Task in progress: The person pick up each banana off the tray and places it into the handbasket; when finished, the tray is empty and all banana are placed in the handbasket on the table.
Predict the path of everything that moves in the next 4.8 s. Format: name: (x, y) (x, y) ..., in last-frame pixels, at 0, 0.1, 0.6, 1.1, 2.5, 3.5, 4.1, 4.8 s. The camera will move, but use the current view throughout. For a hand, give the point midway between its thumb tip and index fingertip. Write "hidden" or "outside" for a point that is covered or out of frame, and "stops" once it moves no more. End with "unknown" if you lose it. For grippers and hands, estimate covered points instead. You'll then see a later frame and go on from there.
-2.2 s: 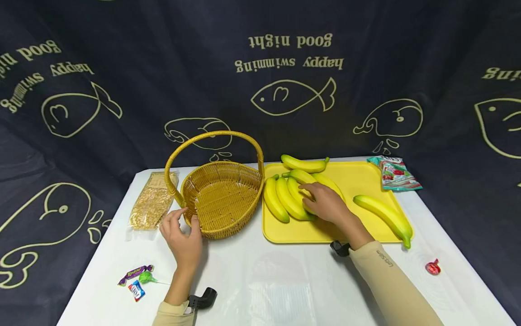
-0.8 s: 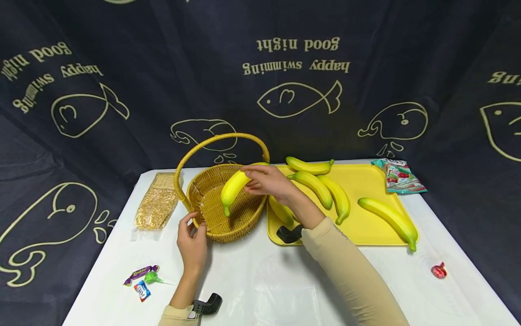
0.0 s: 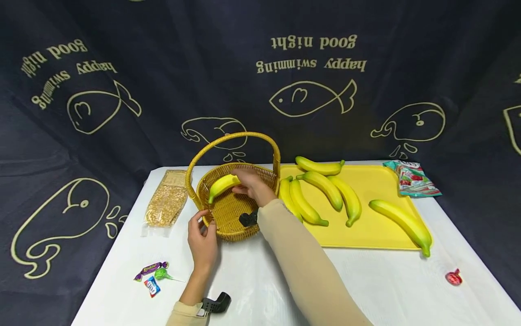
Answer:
yellow banana: (304, 205) (304, 205) (304, 205) (304, 205) (303, 204) (249, 187) (226, 197) (228, 197)
right hand: (232, 174) (232, 174) (230, 175) (223, 183) (303, 194) (246, 173) (229, 180) (232, 185)

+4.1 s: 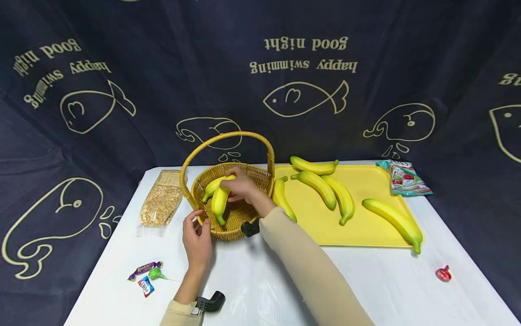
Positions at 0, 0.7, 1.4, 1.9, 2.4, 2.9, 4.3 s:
right hand: (224, 179) (227, 185) (224, 187) (222, 190) (222, 182) (255, 190) (289, 195)

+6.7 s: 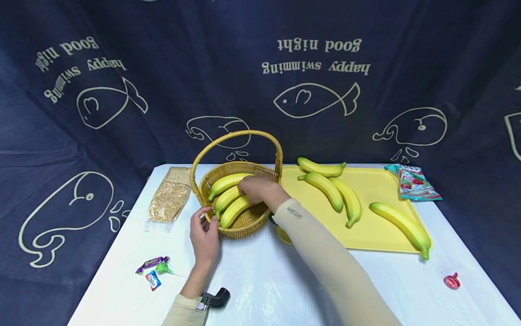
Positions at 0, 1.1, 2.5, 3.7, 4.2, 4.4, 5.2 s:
yellow banana: (326, 187) (329, 191) (309, 189) (221, 195) (226, 209) stops
right hand: (252, 197) (304, 179) (307, 186) (226, 199) (216, 207) (215, 206) (253, 180)

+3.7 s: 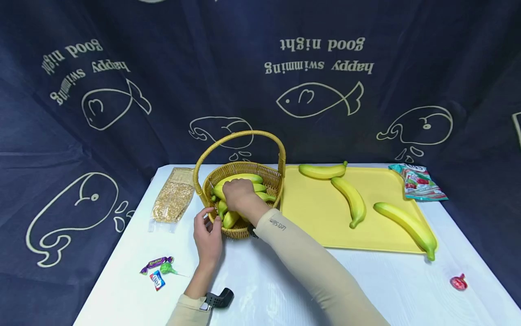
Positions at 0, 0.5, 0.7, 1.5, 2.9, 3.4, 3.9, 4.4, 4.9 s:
yellow banana: (224, 196) (229, 210) stops
yellow banana: (353, 198) (353, 198) (353, 198) (353, 198) (348, 197) (323, 189) (276, 178) (247, 184) (236, 196)
right hand: (229, 199) (219, 208) (218, 206) (256, 180) (346, 189) (316, 182) (266, 174) (237, 177) (224, 190)

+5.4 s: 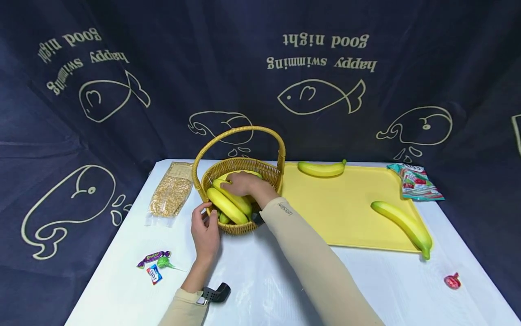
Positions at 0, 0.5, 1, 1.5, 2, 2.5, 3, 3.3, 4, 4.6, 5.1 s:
yellow banana: (322, 169) (322, 169) (322, 169) (320, 169) (320, 170) (318, 180) (314, 179) (308, 184) (265, 172) (249, 184) (246, 185)
right hand: (224, 182) (230, 179) (269, 173) (318, 170) (320, 172) (318, 177) (309, 175) (304, 182) (258, 164) (241, 168) (237, 173)

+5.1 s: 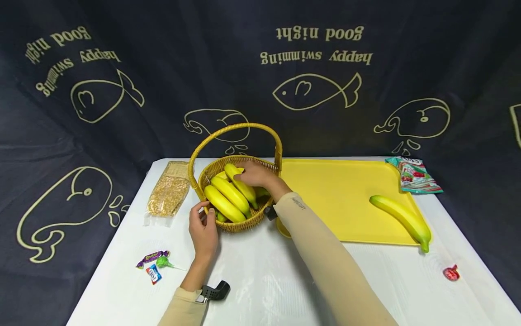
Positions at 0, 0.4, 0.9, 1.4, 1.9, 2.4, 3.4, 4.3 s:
yellow banana: (405, 216) (405, 216) (405, 216) (405, 216) (405, 216) (401, 213) (382, 205) (310, 187)
right hand: (234, 171) (232, 173) (240, 168) (279, 175) (339, 199) (395, 201) (372, 196) (295, 179)

